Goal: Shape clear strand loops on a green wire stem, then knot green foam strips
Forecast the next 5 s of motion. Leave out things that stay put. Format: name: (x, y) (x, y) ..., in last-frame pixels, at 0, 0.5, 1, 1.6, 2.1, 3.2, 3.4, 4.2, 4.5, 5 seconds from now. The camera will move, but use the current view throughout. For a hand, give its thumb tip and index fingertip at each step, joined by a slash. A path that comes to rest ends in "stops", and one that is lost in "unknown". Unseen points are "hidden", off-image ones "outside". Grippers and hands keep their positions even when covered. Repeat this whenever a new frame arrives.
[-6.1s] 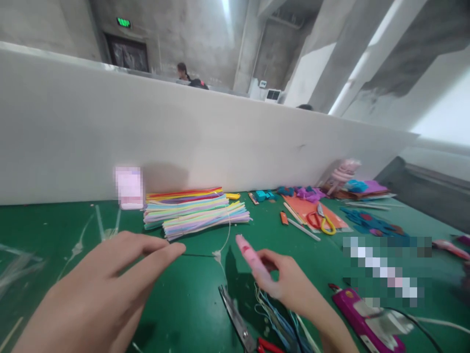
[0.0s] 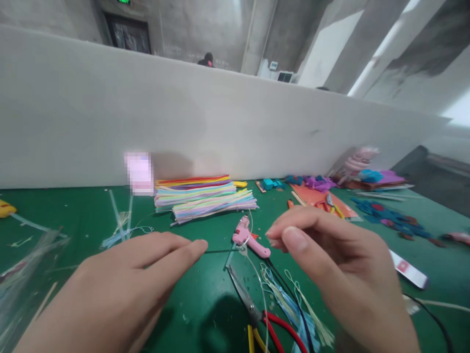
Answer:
green wire stem with clear strand loops: (217, 252) (212, 258) (210, 261) (210, 262) (208, 260) (208, 260) (207, 259) (209, 260) (208, 261) (210, 265)
left hand: (173, 276)/(210, 258) (160, 278)/(200, 256) (159, 279)/(200, 259) (159, 272)/(199, 253) (158, 275)/(198, 260) (156, 274)/(196, 261) (156, 270)/(196, 258) (155, 273)/(199, 259) (159, 272)/(199, 259) (154, 297)/(200, 262)
right hand: (275, 225)/(272, 244) (280, 257)/(253, 260) (270, 256)/(237, 264) (259, 252)/(232, 258) (268, 256)/(233, 266) (267, 256)/(230, 265) (266, 253)/(234, 262) (250, 248)/(240, 255) (239, 263)/(262, 257) (268, 240)/(255, 255)

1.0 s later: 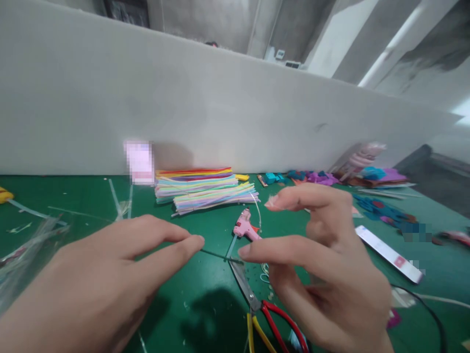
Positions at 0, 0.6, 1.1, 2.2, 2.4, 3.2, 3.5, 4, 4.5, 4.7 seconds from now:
green wire stem with clear strand loops: (214, 253) (213, 253) (211, 251) (211, 251) (211, 251) (212, 252) (212, 253) (214, 257) (209, 251) (207, 247)
left hand: (161, 269)/(204, 251) (161, 263)/(202, 245) (160, 266)/(201, 251) (157, 264)/(199, 252) (158, 261)/(199, 249) (157, 264)/(203, 250) (161, 263)/(202, 250) (156, 287)/(203, 254) (153, 259)/(199, 244) (149, 262)/(196, 246)
right hand: (279, 249)/(245, 257) (266, 245)/(239, 250) (276, 249)/(240, 259) (275, 250)/(237, 257) (275, 247)/(240, 254) (259, 241)/(248, 248) (247, 256)/(274, 251) (279, 233)/(264, 248) (268, 252)/(278, 261) (275, 223)/(277, 252)

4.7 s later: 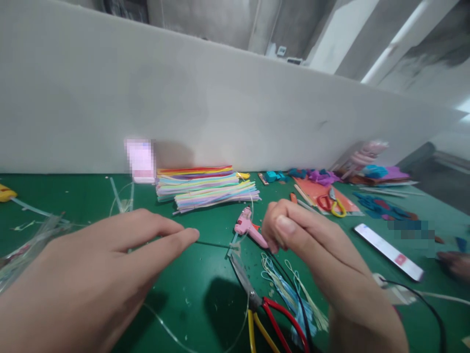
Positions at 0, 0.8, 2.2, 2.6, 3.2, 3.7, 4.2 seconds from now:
green wire stem with clear strand loops: (209, 243) (180, 199) (192, 192) (199, 188) (182, 199) (182, 200) (180, 203)
left hand: (152, 258)/(198, 242) (163, 209)/(176, 209) (145, 167)/(143, 152) (177, 240)/(177, 244) (168, 238)/(172, 242) (165, 239)/(165, 247) (155, 241)/(153, 259)
right hand: (277, 220)/(278, 248) (319, 173)/(319, 189) (177, 239)/(178, 252) (174, 240)/(172, 244) (166, 255)/(160, 243) stops

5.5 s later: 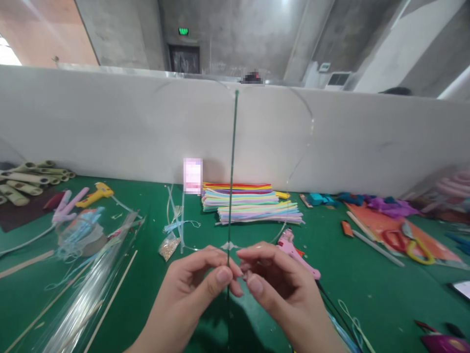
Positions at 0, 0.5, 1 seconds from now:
green wire stem with clear strand loops: (231, 204) (233, 212) (232, 214)
left hand: (231, 266)/(239, 284) (239, 272)/(243, 289) (242, 274)/(243, 288)
right hand: (243, 276)/(240, 258) (281, 266)/(299, 292) (290, 237)/(285, 242)

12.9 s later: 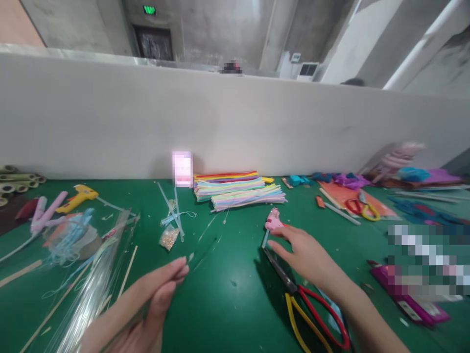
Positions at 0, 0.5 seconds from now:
right hand: (270, 243)/(268, 239) (275, 227)/(278, 220)

